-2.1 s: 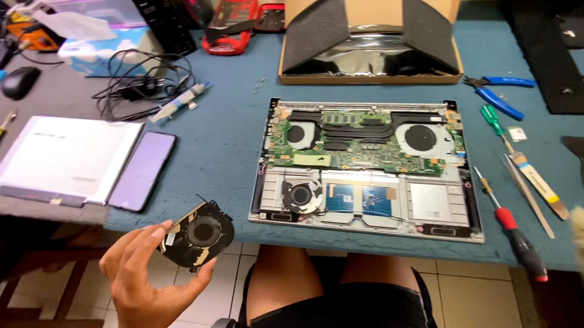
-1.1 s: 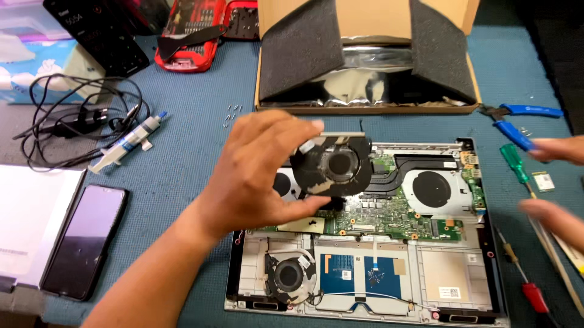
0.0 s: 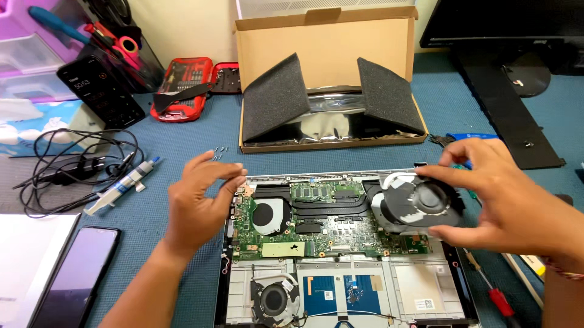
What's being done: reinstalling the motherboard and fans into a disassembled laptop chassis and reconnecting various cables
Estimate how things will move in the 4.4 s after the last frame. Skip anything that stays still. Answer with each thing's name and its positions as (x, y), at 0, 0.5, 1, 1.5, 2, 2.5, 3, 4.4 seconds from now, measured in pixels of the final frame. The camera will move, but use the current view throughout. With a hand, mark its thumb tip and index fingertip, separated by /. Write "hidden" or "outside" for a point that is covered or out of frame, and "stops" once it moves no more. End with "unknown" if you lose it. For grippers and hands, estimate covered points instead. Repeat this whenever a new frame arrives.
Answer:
large black laptop cooling fan: (422, 201) (430, 220) (422, 220) (425, 223) (416, 301) (401, 299) stops
left hand: (243, 179)/(244, 174) (252, 192)/(259, 164) (284, 211)/(286, 183) (267, 197)/(270, 183) (207, 183)/(237, 168) (208, 199)/(232, 197) (270, 272)/(271, 232) (262, 263)/(259, 242)
right hand: (431, 237)/(414, 175) (441, 247)/(415, 201) (436, 247)/(408, 200) (442, 251)/(414, 199) (453, 296)/(395, 283) (415, 326)/(384, 275) (406, 269)/(394, 224) (415, 263)/(388, 237)

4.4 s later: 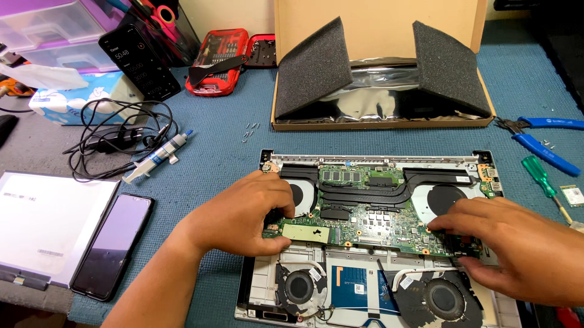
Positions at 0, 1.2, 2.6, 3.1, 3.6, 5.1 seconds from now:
green motherboard with black heat pipes: (356, 206) (355, 204) (356, 205) (360, 217) stops
right hand: (461, 262)/(429, 229) (459, 260)/(426, 225) (461, 259)/(430, 226) (462, 264)/(433, 234) (461, 264)/(431, 233) (440, 271)/(427, 226)

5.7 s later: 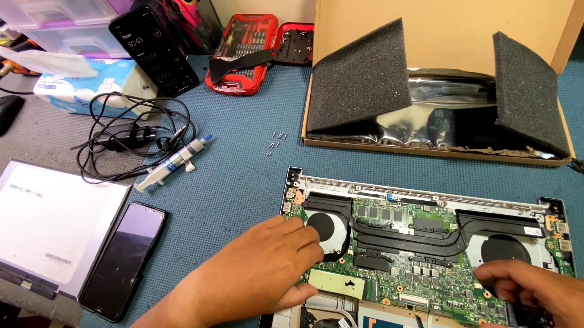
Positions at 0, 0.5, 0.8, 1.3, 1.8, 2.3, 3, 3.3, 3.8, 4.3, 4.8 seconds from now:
green motherboard with black heat pipes: (394, 251) (397, 245) (400, 244) (435, 217) (445, 191) (430, 200) (422, 217) (405, 224) (397, 227) (390, 234) (393, 236)
left hand: (315, 293)/(308, 265) (316, 286)/(309, 259) (317, 284)/(309, 256) (328, 256)/(316, 211) (256, 178)/(294, 158) (291, 208)/(300, 167) (267, 188)/(265, 178) (255, 239)/(264, 237) (267, 274)/(266, 269) (249, 287)/(251, 288) (247, 289)/(251, 290)
right hand: (499, 313)/(472, 272) (483, 322)/(473, 264) (484, 320)/(478, 264) (546, 278)/(536, 253) (538, 277)/(543, 231) (504, 289)/(519, 239) (482, 292)/(517, 229) (460, 296)/(487, 234) (450, 295)/(480, 227) (439, 302)/(474, 230) (445, 305)/(474, 240)

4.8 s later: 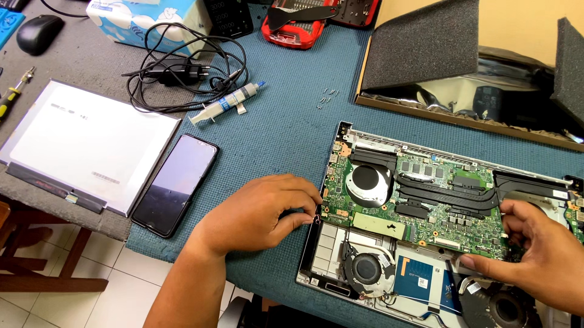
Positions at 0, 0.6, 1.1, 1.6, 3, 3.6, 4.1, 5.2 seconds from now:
green motherboard with black heat pipes: (422, 202) (423, 208) (423, 208) (423, 206) (425, 193) (425, 194) (419, 197) (444, 200)
left hand: (309, 217)/(310, 220) (312, 217)/(311, 219) (313, 218)/(314, 218) (316, 218)/(320, 213) (316, 212)/(315, 212) (318, 212)/(317, 210) (319, 213)/(316, 211) (411, 253)/(467, 154)
right hand: (467, 262)/(499, 212) (468, 272)/(508, 216) (472, 272)/(503, 219) (472, 268)/(508, 214) (474, 254)/(503, 206) (477, 258)/(508, 212) (457, 257)/(502, 213) (498, 261)/(487, 204)

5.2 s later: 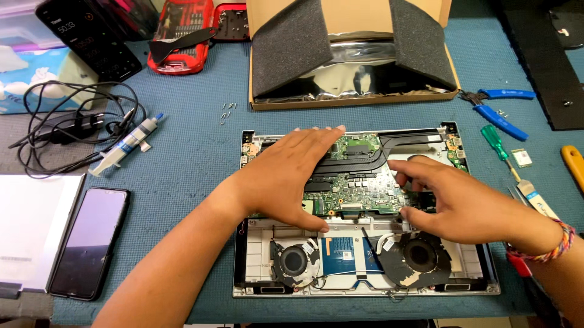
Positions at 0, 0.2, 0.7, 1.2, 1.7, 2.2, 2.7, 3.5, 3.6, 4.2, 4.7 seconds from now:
left hand: (326, 231)/(341, 130) (328, 223)/(345, 133) (328, 217)/(346, 139) (328, 217)/(345, 142) (327, 216)/(343, 141) (327, 216)/(341, 143) (328, 216)/(342, 146) (328, 223)/(342, 161) (327, 226)/(344, 165) (333, 221)/(345, 156) (331, 221)/(343, 155)
right hand: (402, 213)/(384, 166) (402, 214)/(382, 167) (400, 220)/(387, 163) (349, 302)/(383, 256) (332, 279)/(359, 249) (342, 264)/(361, 253) (332, 256)/(346, 214) (324, 270)/(337, 217) (322, 269)/(336, 218) (333, 273)/(348, 216) (374, 283)/(432, 218)

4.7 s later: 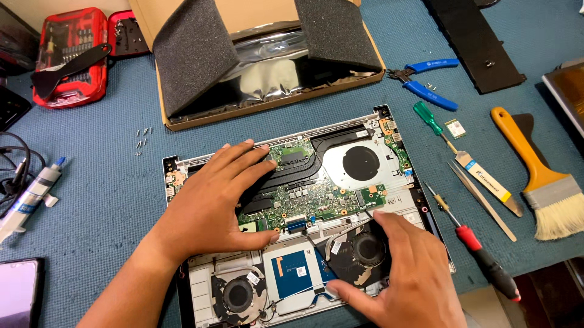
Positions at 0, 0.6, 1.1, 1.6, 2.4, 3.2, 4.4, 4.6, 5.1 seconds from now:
large black laptop cooling fan: (360, 254) (392, 258) (390, 243) (444, 228) (459, 161) (443, 158) stops
left hand: (276, 237)/(275, 164) (279, 239)/(281, 168) (200, 222)/(205, 239) (186, 219)/(198, 194) (226, 204)/(225, 179) (301, 211)/(298, 209) (313, 216)/(296, 213) (302, 210)/(293, 217) (298, 211)/(295, 205)
right hand: (333, 290)/(377, 210) (371, 293)/(408, 216) (372, 280)/(397, 205) (442, 267)/(429, 180) (466, 192)/(425, 136) (330, 233)/(305, 215) (342, 249)/(312, 228) (343, 251)/(312, 227) (331, 225)/(321, 217)

